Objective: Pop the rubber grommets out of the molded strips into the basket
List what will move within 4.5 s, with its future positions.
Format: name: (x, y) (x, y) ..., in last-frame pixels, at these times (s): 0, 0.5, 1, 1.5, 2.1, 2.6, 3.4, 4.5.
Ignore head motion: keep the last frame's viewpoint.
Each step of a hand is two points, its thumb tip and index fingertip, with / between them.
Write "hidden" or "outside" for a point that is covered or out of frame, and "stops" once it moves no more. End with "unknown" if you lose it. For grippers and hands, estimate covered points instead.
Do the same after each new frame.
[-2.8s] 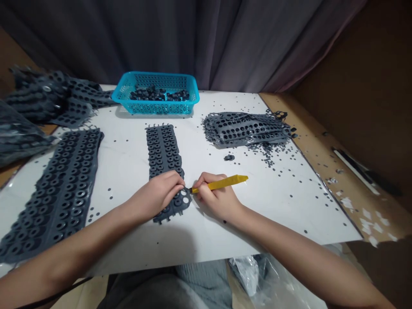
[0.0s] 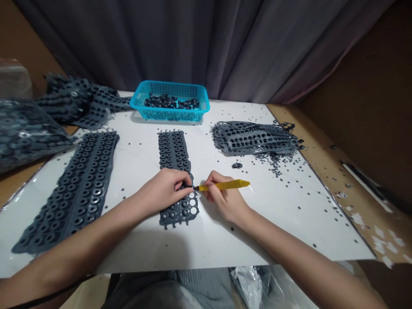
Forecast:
yellow craft knife: (223, 185) (226, 181) (225, 182) (233, 180) (238, 181) (225, 176) (227, 181) (219, 199)
left hand: (191, 187)/(190, 186) (186, 188)/(185, 191) (185, 171)/(181, 175) (185, 176)/(183, 178) (190, 176)/(192, 179) (188, 181)/(192, 181) (184, 179)/(186, 185) (182, 155)/(188, 166)
right hand: (208, 185)/(208, 191) (209, 182)/(209, 188) (210, 182)/(209, 188) (213, 176)/(211, 181) (225, 169)/(211, 167) (203, 180)/(201, 183) (204, 179)/(205, 188) (197, 190)/(202, 187)

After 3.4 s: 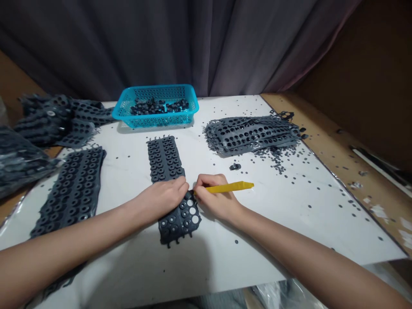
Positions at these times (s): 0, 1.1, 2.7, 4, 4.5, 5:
yellow craft knife: (224, 188) (217, 210) (215, 208) (323, 179) (230, 192) (222, 198)
dark gray molded grommet strip: (171, 186) (170, 192) (170, 192) (156, 194) (151, 217) (162, 214)
small black rubber grommet: hidden (176, 171) (256, 163) stops
left hand: (179, 190)/(181, 196) (171, 165)/(178, 178) (153, 91)/(146, 88) (170, 237)/(186, 244) (167, 268)/(177, 258) (177, 206)/(184, 202)
right hand: (199, 188)/(201, 198) (192, 203)/(197, 199) (194, 197)/(197, 201) (281, 158)/(292, 158) (200, 190)/(195, 185) (195, 204)/(193, 209)

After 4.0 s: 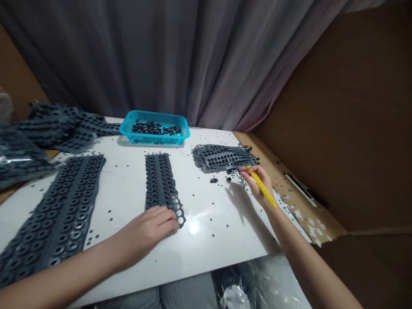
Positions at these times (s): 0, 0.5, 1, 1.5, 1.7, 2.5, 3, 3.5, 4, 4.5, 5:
yellow craft knife: (263, 187) (211, 194) (205, 200) (206, 202) (205, 203) (204, 202) (207, 201) (202, 202) stops
dark gray molded grommet strip: (162, 191) (159, 206) (161, 210) stops
left hand: (167, 226)/(178, 233) (164, 247)/(171, 241) (170, 207)/(176, 204) (172, 206)/(171, 209) (173, 206)/(171, 207) (173, 202)/(170, 206) (171, 207)/(171, 207) (171, 208)/(172, 209) (174, 205)/(168, 211) (171, 202)/(171, 206) (172, 193)/(170, 198)
right hand: (242, 174)/(248, 174) (190, 193)/(186, 190) (185, 205)/(183, 208) stops

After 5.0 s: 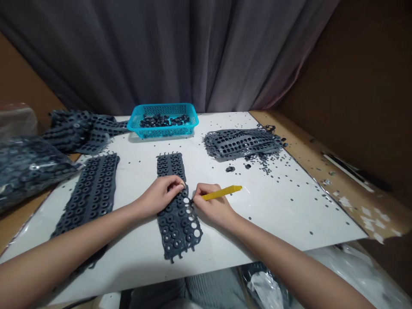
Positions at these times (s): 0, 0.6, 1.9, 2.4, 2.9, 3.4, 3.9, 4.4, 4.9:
yellow craft knife: (218, 193) (220, 190) (216, 187) (216, 187) (212, 189) (216, 186) (212, 182) (210, 183) (214, 182)
left hand: (184, 186)/(183, 191) (181, 179)/(186, 187) (180, 196)/(183, 192) (185, 192)/(184, 200) (183, 191)/(183, 197) (180, 174)/(181, 176) (184, 190)/(187, 188) (184, 184)/(183, 189) (185, 186)/(185, 189)
right hand: (197, 197)/(198, 204) (197, 189)/(198, 189) (202, 190)/(198, 196) (201, 190)/(199, 198) (201, 191)/(198, 199) (202, 188)/(198, 193) (199, 185)/(196, 191) stops

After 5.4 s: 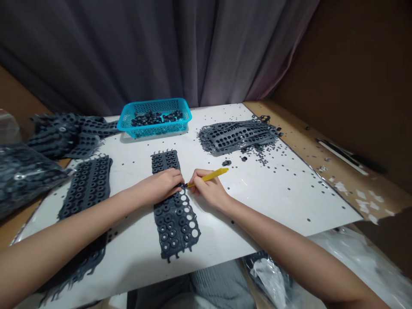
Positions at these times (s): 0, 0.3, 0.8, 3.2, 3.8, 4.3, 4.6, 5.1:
yellow craft knife: (208, 177) (201, 172) (202, 175) (215, 168) (214, 168) (209, 172) (206, 174) (208, 170)
left hand: (182, 187)/(183, 187) (178, 184)/(180, 188) (177, 175)/(178, 179) unknown
right hand: (195, 180)/(193, 187) (190, 178)/(194, 186) (192, 178)/(194, 187) (200, 168)/(195, 171) (199, 164)/(194, 160) (193, 177)/(193, 180) stops

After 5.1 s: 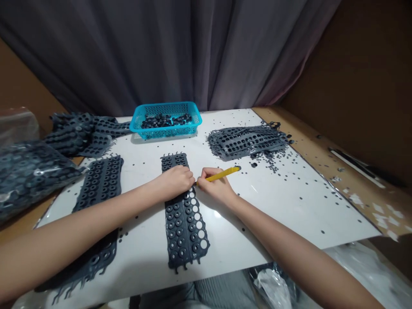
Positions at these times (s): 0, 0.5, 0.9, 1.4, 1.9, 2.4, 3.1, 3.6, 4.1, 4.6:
yellow craft knife: (219, 175) (218, 175) (220, 175) (215, 174) (214, 175) (225, 172) (228, 254) (233, 188) (223, 169) (202, 183)
left hand: (188, 181)/(186, 185) (189, 181)/(189, 184) (189, 186)/(190, 183) (190, 184)/(186, 186) (188, 179)/(187, 183) (188, 178)/(189, 178) (188, 180)/(190, 180) (188, 185)/(191, 180) (187, 181)/(191, 180) (187, 188)/(186, 172)
right hand: (201, 182)/(205, 186) (201, 180)/(205, 185) (202, 180)/(204, 184) (200, 181)/(203, 186) (200, 180)/(203, 186) (205, 176)/(207, 180) (201, 239)/(206, 243) (210, 186)/(200, 180) (208, 168)/(207, 172) (192, 185)/(198, 185)

